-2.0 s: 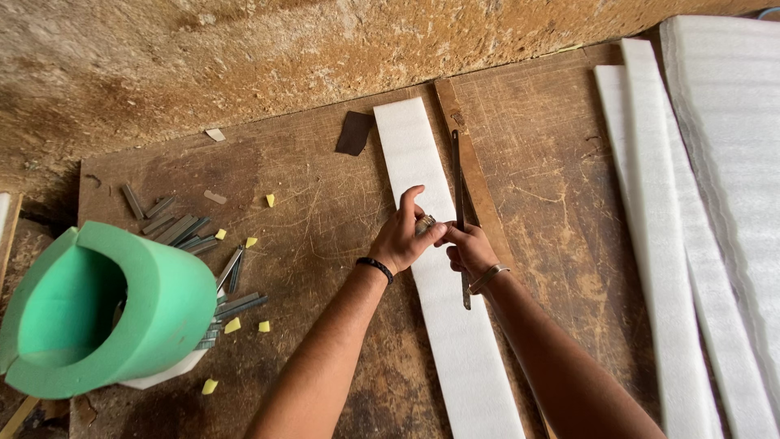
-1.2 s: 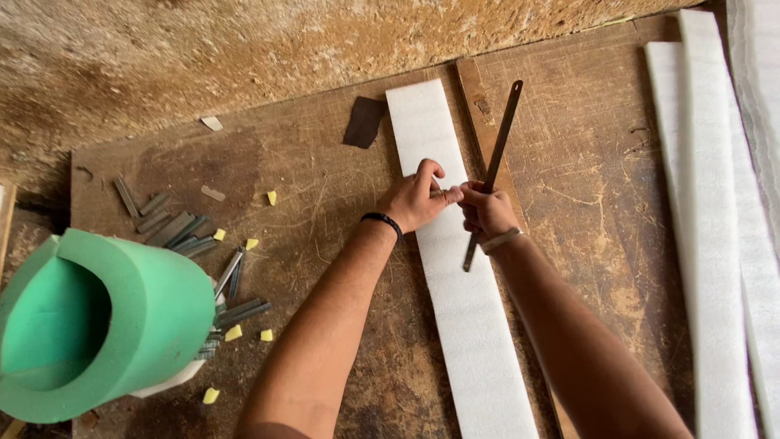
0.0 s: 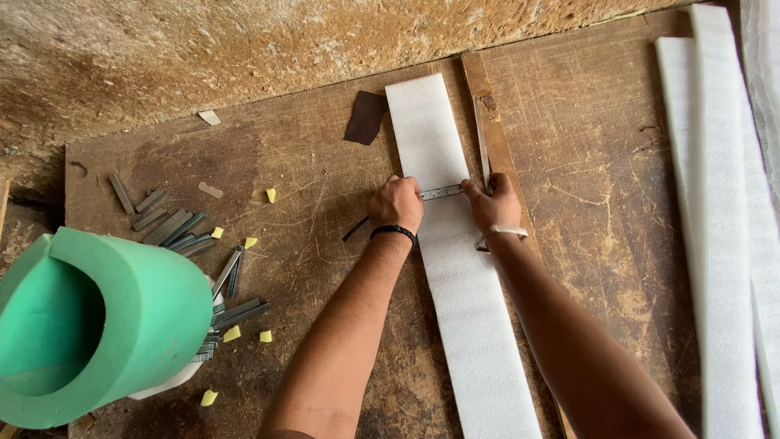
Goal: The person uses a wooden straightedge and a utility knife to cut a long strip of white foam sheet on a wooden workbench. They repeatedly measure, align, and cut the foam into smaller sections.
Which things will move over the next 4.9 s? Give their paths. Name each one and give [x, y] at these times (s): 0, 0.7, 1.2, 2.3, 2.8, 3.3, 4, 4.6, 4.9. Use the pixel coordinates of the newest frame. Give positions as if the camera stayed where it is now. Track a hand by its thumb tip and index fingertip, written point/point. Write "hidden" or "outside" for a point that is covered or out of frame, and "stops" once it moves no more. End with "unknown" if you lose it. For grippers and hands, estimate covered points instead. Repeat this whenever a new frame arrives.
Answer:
small tape measure: [412, 196] [414, 194] [416, 196] [416, 197] [413, 197] [415, 195] [457, 426] outside outside
long flat metal blade: [486, 174] [464, 292] [463, 290] [461, 293] [461, 291] [496, 352] outside outside outside
left hand: [413, 196]/[412, 194] [416, 196]/[409, 193] [418, 198]/[411, 195] [417, 195]/[412, 196] [415, 191]/[415, 193] [416, 192]/[415, 197] [465, 427]/[466, 427] outside outside
right hand: [471, 184]/[481, 187] [453, 266]/[459, 238] [458, 258]/[456, 228] [462, 258]/[459, 233] [463, 262]/[460, 234] [488, 322]/[498, 298] [577, 415]/[586, 389] outside outside

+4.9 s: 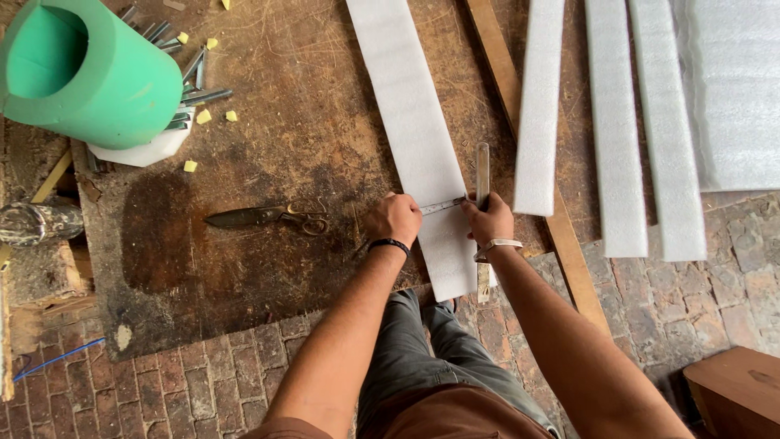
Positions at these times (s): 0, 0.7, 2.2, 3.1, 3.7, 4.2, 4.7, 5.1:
small tape measure: [411, 211] [416, 203] [414, 211] [403, 202] [443, 225] [401, 186] [359, 147] [359, 147]
long flat metal blade: [483, 222] [484, 211] [464, 300] [551, 199] [587, 227] [522, 209] [507, 218] [495, 235]
long wooden straightedge: [511, 104] [511, 104] [511, 104] [511, 104] [508, 148] [453, 146] [424, 153] [413, 152]
narrow white foam strip: [541, 76] [541, 76] [541, 76] [561, 88] [579, 72] stops
left hand: [412, 212]/[414, 215] [414, 207]/[414, 203] [410, 201]/[408, 208] [405, 203]/[408, 204] [448, 218]/[447, 221] [389, 157]/[373, 149] [419, 88]/[396, 65] [436, 99]/[405, 60]
right hand: [464, 202]/[471, 202] [465, 191]/[478, 201] [447, 252]/[448, 219] [550, 187]/[545, 161] [527, 209]/[548, 202] [472, 204]/[499, 191] [456, 212]/[478, 198] [453, 225]/[478, 207]

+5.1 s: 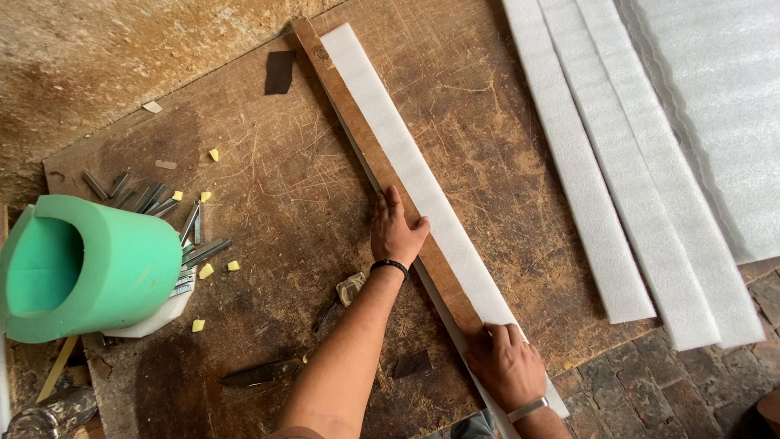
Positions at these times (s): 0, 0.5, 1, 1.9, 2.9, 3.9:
long flat metal blade: [517, 360] [523, 364] [526, 357] [403, 130] [453, 204] [516, 357]
long wooden straightedge: [414, 232] [415, 228] [409, 215] [387, 175] [399, 202] [429, 271]
left hand: [427, 216]/[389, 184] [430, 216]/[391, 182] [424, 209]/[387, 178] [393, 138]/[358, 117] [393, 151]/[361, 122] [424, 220]/[404, 191]
right hand: [470, 353]/[492, 326] [469, 350]/[488, 329] [465, 344]/[480, 316] [373, 96]/[391, 97] [423, 201]/[431, 181] [486, 338]/[501, 322]

